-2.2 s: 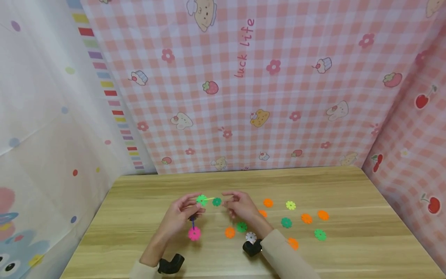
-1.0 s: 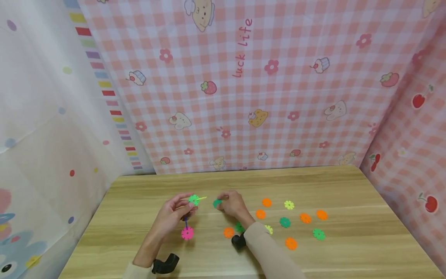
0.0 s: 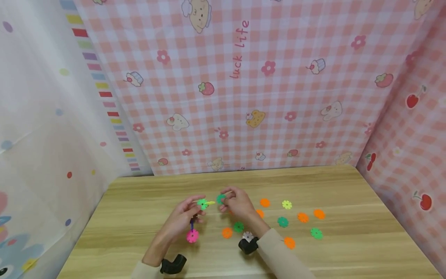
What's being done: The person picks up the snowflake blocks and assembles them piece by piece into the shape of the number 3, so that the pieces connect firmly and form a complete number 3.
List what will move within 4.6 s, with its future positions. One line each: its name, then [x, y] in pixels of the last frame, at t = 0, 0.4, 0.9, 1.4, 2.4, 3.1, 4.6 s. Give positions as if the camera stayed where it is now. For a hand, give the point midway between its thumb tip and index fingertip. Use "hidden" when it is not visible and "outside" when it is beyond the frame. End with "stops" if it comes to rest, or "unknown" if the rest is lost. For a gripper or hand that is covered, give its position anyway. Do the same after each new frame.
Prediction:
multicolored snowflake block chain: [194, 220] [197, 219] [202, 219] [204, 219] [208, 227] [207, 229] [198, 228]
teal snowflake block: [221, 199] [225, 200] [228, 200] [229, 201] [231, 206] [229, 206] [216, 205]
left hand: [203, 198] [207, 197] [211, 197] [214, 198] [220, 202] [220, 202] [210, 202]
right hand: [220, 194] [225, 194] [228, 194] [229, 196] [231, 201] [228, 201] [226, 228]

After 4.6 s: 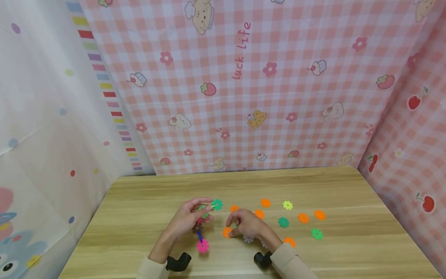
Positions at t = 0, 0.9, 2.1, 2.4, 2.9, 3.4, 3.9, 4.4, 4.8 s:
multicolored snowflake block chain: [199, 227] [202, 228] [213, 230] [215, 231] [215, 232] [215, 231] [214, 231] [215, 232] [207, 233]
teal snowflake block: [217, 205] [216, 204] [226, 205] [228, 206] [229, 208] [228, 208] [227, 209] [227, 209] [217, 209]
orange snowflake block: [227, 232] [228, 229] [237, 208] [236, 209] [236, 209] [235, 208] [234, 209] [234, 209] [226, 209]
left hand: [211, 201] [213, 200] [223, 200] [225, 201] [225, 205] [224, 204] [224, 204] [223, 206] [216, 204]
right hand: [227, 227] [229, 222] [238, 205] [236, 207] [235, 208] [234, 207] [233, 208] [233, 208] [238, 213]

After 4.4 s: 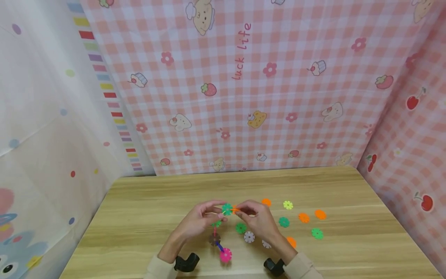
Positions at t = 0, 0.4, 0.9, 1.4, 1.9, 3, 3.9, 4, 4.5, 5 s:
teal snowflake block: [227, 209] [218, 209] [216, 211] [216, 212] [217, 210] [221, 211] stops
orange snowflake block: [235, 208] [226, 209] [224, 211] [224, 212] [225, 210] [230, 209] stops
green snowflake block: [241, 229] [241, 229] [241, 229] [240, 228] [242, 228] [238, 206] stops
right hand: [234, 208] [238, 213] [239, 220] [239, 224] [239, 224] [239, 202] stops

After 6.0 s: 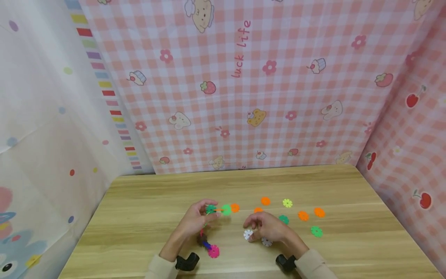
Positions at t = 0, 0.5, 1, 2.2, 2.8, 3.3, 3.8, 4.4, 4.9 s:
multicolored snowflake block chain: [202, 234] [201, 234] [206, 234] [211, 235] [216, 237] [213, 237] [212, 239] stops
white snowflake block: [248, 234] [249, 232] [244, 212] [239, 208] [236, 207] [236, 210] [234, 210] stops
left hand: [218, 206] [216, 206] [218, 206] [222, 206] [226, 200] [227, 203] [227, 203] [225, 202] [222, 201]
right hand: [244, 229] [246, 229] [242, 207] [237, 204] [234, 204] [234, 208] [232, 208] [239, 208] [260, 225]

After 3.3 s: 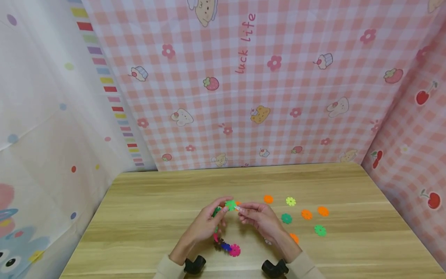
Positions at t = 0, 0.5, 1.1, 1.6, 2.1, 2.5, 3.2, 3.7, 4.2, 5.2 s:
green snowflake block: [231, 205] [230, 205] [228, 205] [226, 205] [222, 203] [222, 204] [223, 204] stops
white snowflake block: [268, 242] [268, 242] [268, 242] [268, 242] [269, 239] [271, 233] [252, 210] [244, 207] [239, 207] [239, 207]
right hand: [237, 206] [235, 206] [242, 206] [263, 223] [266, 235] [266, 228] [251, 205] [243, 203] [240, 202] [239, 202]

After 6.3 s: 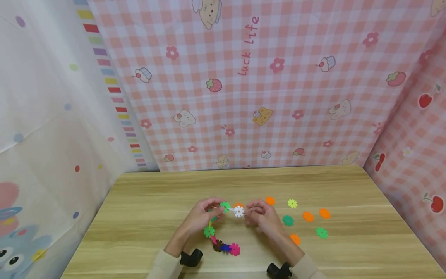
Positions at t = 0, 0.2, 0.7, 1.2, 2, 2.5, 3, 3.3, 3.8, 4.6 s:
orange snowflake block: hidden hidden [215, 214] [216, 218] [220, 218] [223, 218] [226, 218] [227, 218] hidden hidden
green snowflake block: [225, 207] [222, 206] [222, 209] [223, 212] [226, 214] [229, 215] [233, 215] [234, 215] [235, 219] [237, 221]
white snowflake block: [232, 209] [229, 209] [228, 212] [229, 215] [232, 217] [236, 218] [239, 218] [240, 220] [239, 225] [241, 227]
white snowflake block: [239, 212] [236, 211] [234, 214] [236, 218] [239, 220] [243, 222] [245, 221] [246, 224] [244, 230] [245, 233]
left hand: [225, 202] [222, 202] [220, 204] [220, 208] [222, 209] [226, 208] [229, 208] [230, 209] [232, 211] [234, 213]
right hand: [245, 206] [245, 201] [237, 203] [237, 204] [237, 197] [231, 198] [230, 199] [229, 200] [230, 204] [234, 205]

